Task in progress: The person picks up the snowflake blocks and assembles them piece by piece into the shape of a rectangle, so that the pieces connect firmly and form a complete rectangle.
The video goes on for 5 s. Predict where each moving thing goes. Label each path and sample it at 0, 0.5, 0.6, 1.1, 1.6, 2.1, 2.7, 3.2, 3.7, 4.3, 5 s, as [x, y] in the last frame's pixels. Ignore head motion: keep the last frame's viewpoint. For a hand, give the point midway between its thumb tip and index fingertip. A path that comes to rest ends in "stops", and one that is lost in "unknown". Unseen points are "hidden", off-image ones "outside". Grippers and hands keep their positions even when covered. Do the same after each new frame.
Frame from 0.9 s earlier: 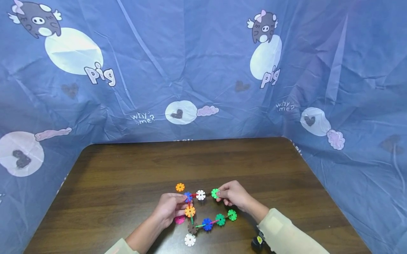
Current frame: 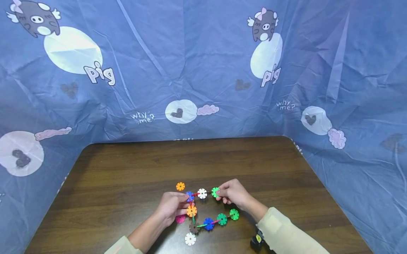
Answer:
multicolored snowflake block assembly: [192, 211] [192, 212] [192, 211] [192, 211] [193, 212] [192, 211] [192, 204] [193, 201] [193, 206] [193, 213] [192, 215]
white snowflake block: [190, 239] [190, 239] [190, 239] [190, 239] [190, 239] [190, 239] [190, 239] [189, 238] [194, 252] [220, 200] [220, 191]
right hand: [213, 190] [213, 191] [213, 192] [213, 192] [213, 192] [212, 192] [204, 200] [192, 236] [194, 247] [215, 200] [217, 189]

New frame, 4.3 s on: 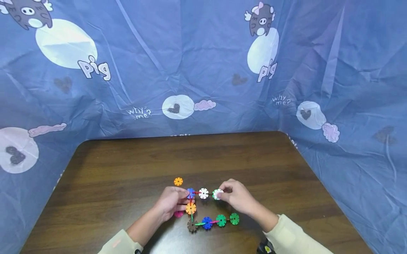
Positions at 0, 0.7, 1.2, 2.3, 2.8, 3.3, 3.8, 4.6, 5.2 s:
multicolored snowflake block assembly: [191, 208] [190, 210] [190, 211] [185, 215] stops
light green snowflake block: [215, 187] [215, 190] [215, 190] [209, 191] [209, 191] [208, 191] [208, 191] [208, 194] [210, 196]
white snowflake block: [218, 194] [217, 185] [217, 185] [219, 188] [217, 188] [215, 189] [215, 187] [216, 192] [218, 193]
left hand: [189, 190] [189, 191] [190, 190] [200, 189] [199, 189] [198, 189] [197, 189] [198, 191] [200, 191]
right hand: [213, 195] [214, 184] [214, 184] [216, 185] [214, 186] [211, 187] [212, 186] [212, 190] [214, 193]

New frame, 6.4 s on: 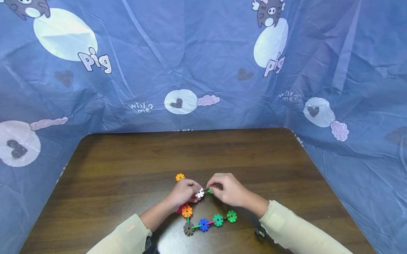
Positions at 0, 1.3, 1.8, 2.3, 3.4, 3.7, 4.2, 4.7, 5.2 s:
right hand: [207, 187] [171, 247] unknown

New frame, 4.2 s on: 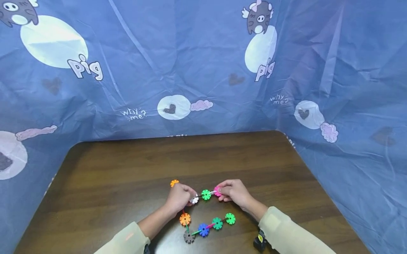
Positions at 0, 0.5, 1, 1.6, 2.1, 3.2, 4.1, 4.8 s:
multicolored snowflake block assembly: [185, 219] [184, 220] [184, 220] [184, 222] [180, 228] [201, 246] [206, 247] [206, 247]
light green snowflake block: [206, 195] [206, 195] [206, 196] [205, 195] [194, 199] [182, 213] [184, 215] [186, 214]
white snowflake block: [213, 192] [213, 193] hidden hidden [200, 195] [182, 205] stops
pink snowflake block: [218, 190] [218, 191] hidden hidden [205, 193] [182, 199] stops
orange snowflake block: [174, 183] [174, 183] [173, 184] [179, 182] [182, 181] [202, 173] [193, 194] [192, 197]
left hand: [194, 192] [193, 194] [193, 194] [193, 195] [184, 199] [177, 221] [181, 196] [183, 194]
right hand: [214, 186] [209, 173] [174, 177] [178, 179] [181, 180] [201, 172] [193, 191] [190, 194]

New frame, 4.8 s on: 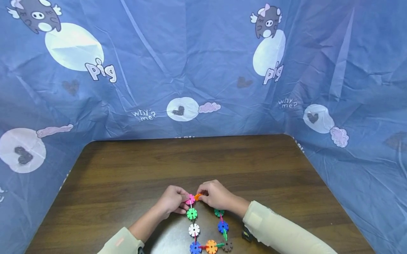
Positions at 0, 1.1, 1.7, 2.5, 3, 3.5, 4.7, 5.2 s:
pink snowflake block: [181, 201] [181, 201] [181, 201] [183, 193] [199, 187] [209, 193] [204, 195] [204, 195]
left hand: [189, 194] [189, 197] [178, 192] [184, 188] [196, 181] [192, 195] stops
right hand: [196, 194] [194, 197] [196, 197] [201, 184] [199, 182] [208, 188] [202, 190] [202, 190]

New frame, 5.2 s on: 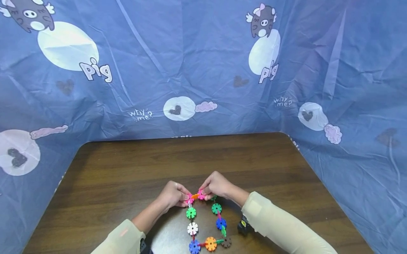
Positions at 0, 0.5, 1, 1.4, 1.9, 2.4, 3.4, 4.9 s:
brown snowflake block: hidden hidden hidden [170, 212] [171, 211] [185, 191] [206, 188] [206, 192]
left hand: [189, 194] [188, 194] [177, 197] [168, 210] [168, 206] [181, 187] [183, 192] [184, 194]
right hand: [199, 189] [206, 178] [207, 179] [207, 180] [204, 180] [191, 185] [204, 185] [205, 188]

